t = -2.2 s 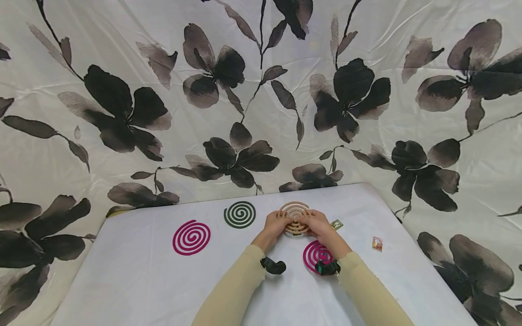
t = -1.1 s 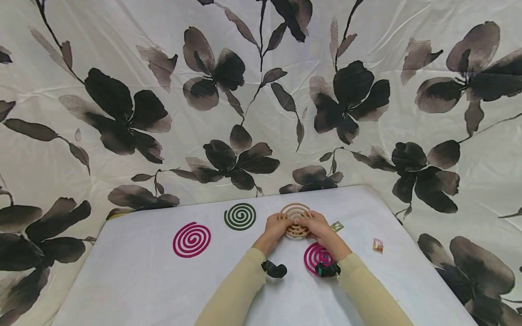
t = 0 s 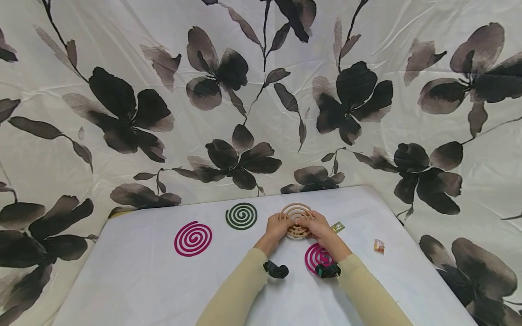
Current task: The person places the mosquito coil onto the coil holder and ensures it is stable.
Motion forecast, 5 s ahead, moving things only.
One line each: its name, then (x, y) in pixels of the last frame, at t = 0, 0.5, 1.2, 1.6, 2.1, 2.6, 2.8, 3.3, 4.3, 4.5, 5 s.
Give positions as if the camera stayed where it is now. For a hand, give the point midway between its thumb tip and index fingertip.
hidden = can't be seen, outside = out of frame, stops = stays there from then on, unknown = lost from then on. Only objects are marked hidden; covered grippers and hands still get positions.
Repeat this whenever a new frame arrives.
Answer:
left hand: (284, 217) (284, 217) (283, 216) (281, 215) (273, 217) (269, 223) (265, 226) (256, 234) (231, 253) (224, 257) (202, 265)
right hand: (292, 215) (292, 216) (292, 217) (293, 217) (295, 217) (296, 217) (295, 218) (297, 225) (261, 246) (250, 252) (232, 252)

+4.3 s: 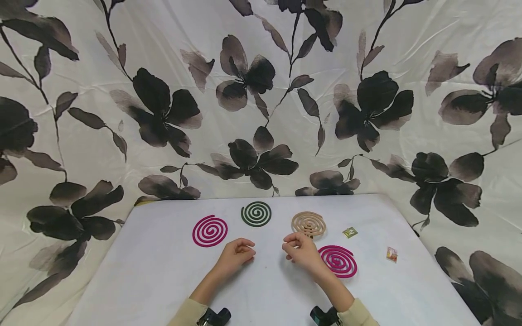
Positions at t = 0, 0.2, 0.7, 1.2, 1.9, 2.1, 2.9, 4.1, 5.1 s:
left hand: (247, 247) (240, 251) (219, 256) (200, 255) (172, 264) (160, 260) (177, 246) (196, 245) (206, 253)
right hand: (276, 242) (266, 246) (247, 246) (232, 240) (219, 238) (219, 238) (215, 239) (216, 239) (223, 238)

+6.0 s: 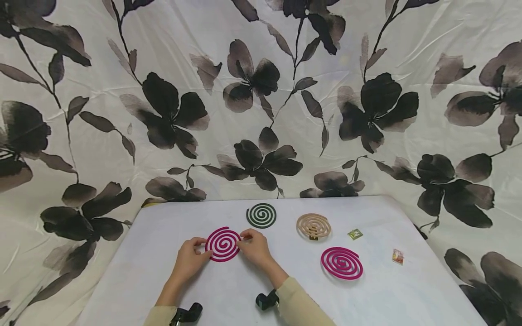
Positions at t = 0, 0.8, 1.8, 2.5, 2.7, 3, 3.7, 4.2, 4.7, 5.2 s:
pink mosquito coil: (223, 244) (224, 245) (226, 248) (231, 246) (233, 246) (237, 247) (246, 248) (253, 249) (264, 248) (277, 245)
left hand: (203, 244) (204, 242) (207, 241) (209, 240) (212, 240) (215, 241) (229, 241) (237, 239) (249, 237) (260, 236)
right hand: (232, 238) (232, 240) (231, 238) (234, 236) (236, 236) (239, 237) (251, 239) (258, 241) (268, 241) (280, 240)

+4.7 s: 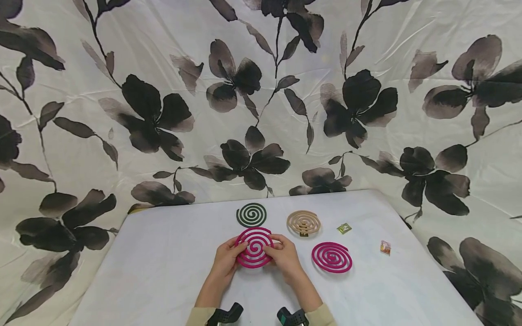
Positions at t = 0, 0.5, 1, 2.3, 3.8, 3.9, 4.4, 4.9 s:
pink mosquito coil: (254, 247) (267, 243) (274, 245) (296, 232) (316, 216) (317, 216) (324, 219) (331, 222)
left hand: (239, 237) (250, 236) (259, 233) (281, 221) (303, 206) (304, 206) (311, 209) (317, 213)
right hand: (258, 240) (270, 239) (276, 239) (295, 226) (313, 212) (315, 213) (321, 215) (328, 218)

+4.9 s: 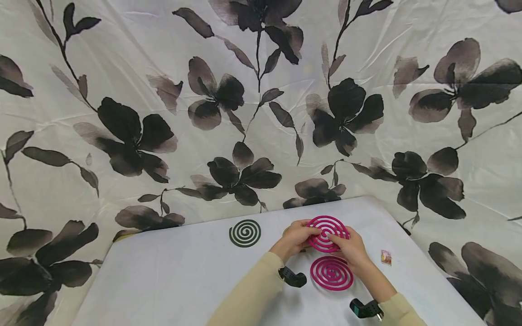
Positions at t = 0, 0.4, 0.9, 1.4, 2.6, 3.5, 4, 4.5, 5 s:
pink mosquito coil: (327, 234) (332, 234) (336, 236) (338, 235) stops
left hand: (312, 225) (316, 226) (320, 226) (322, 226) (325, 227) stops
right hand: (324, 230) (328, 230) (332, 231) (334, 230) stops

